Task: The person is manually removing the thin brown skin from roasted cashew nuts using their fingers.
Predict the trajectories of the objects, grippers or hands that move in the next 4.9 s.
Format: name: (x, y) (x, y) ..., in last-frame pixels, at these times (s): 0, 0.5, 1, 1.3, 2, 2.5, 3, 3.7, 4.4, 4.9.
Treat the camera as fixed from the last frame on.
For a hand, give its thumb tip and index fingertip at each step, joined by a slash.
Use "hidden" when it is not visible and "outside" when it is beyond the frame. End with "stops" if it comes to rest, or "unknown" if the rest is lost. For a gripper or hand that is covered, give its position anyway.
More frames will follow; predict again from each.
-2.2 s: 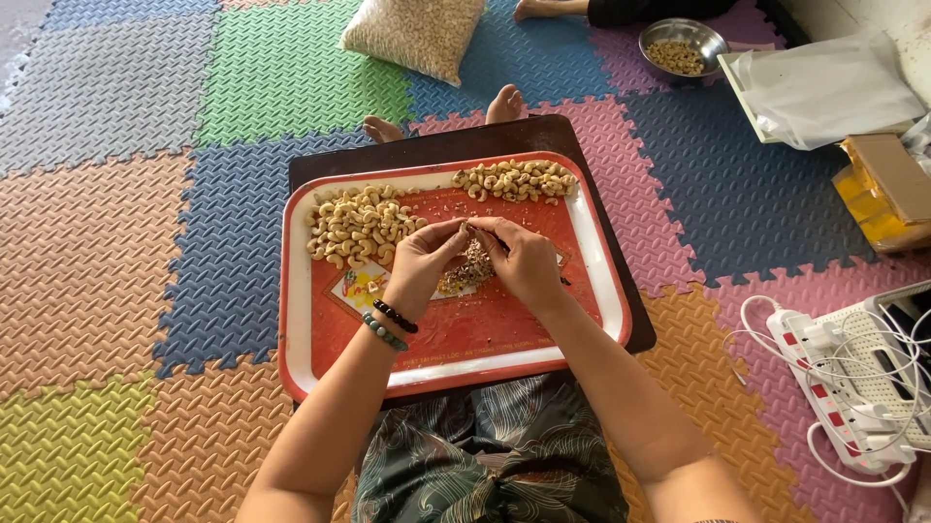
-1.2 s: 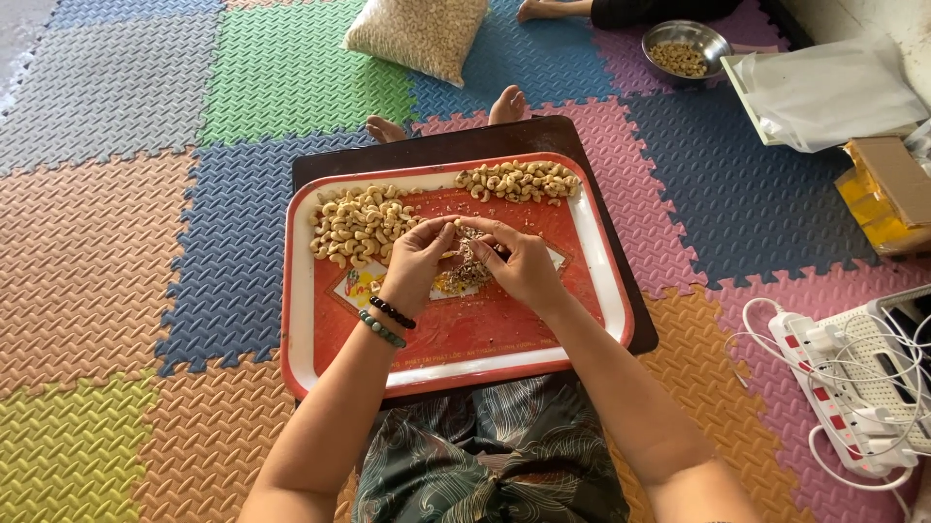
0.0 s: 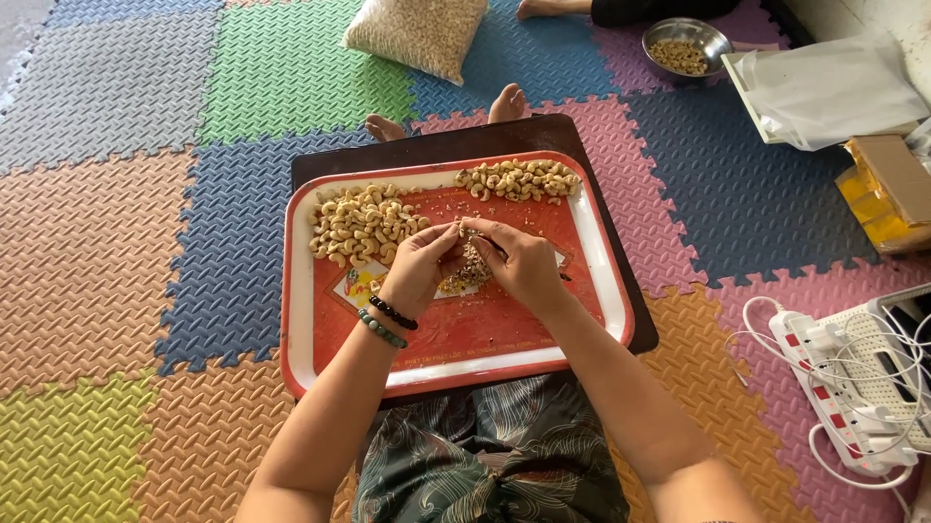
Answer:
left hand: (453, 226)/(461, 223) (454, 230)/(462, 228) (454, 229)/(463, 227) (458, 231)/(466, 230) (460, 226)/(457, 220) (464, 232)/(463, 217) (465, 231)/(464, 220) (470, 236)/(462, 220) stops
right hand: (472, 241)/(463, 219) (481, 236)/(465, 224) (475, 237)/(463, 224) (479, 236)/(465, 224) (478, 233)/(467, 218) (476, 236)/(471, 214) (487, 238)/(470, 221) (477, 239)/(471, 219) (477, 233)/(468, 220) (492, 223)/(484, 206)

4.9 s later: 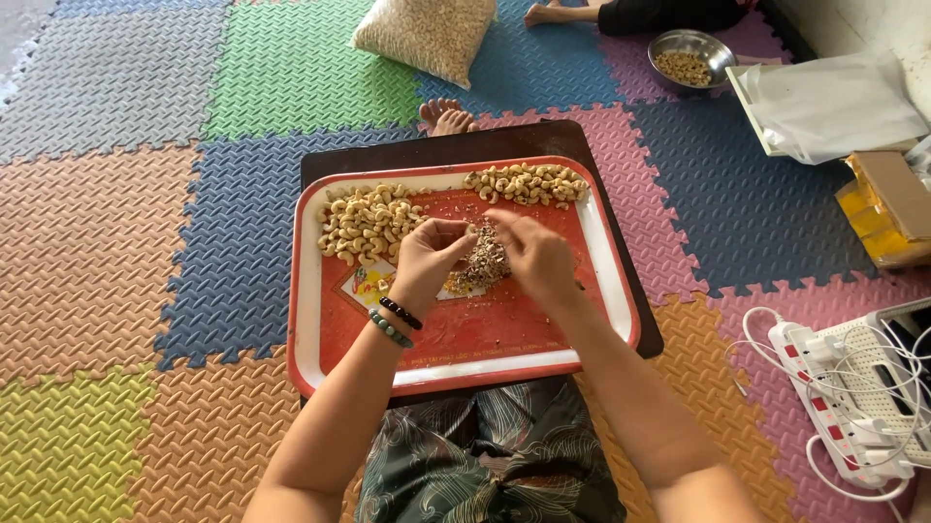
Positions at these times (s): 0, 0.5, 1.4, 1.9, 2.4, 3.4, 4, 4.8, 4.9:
small black-handled peeling knife: (524, 250) (592, 223) (514, 233) (509, 243) stops
cashew nut: (473, 228) (422, 211) hidden hidden hidden hidden hidden hidden hidden
left hand: (478, 236)/(466, 228) (420, 217)/(423, 196) (462, 231)/(469, 217) (458, 222)/(459, 215) (467, 233)/(466, 214) (466, 234)/(463, 205) (465, 232)/(465, 214) (455, 225)/(464, 221) (456, 223)/(463, 212)
right hand: (497, 225)/(490, 208) (546, 205)/(546, 163) (477, 234)/(485, 194) (477, 234)/(469, 211) (476, 240)/(471, 217) (476, 238)/(470, 213) (476, 234)/(469, 214) stops

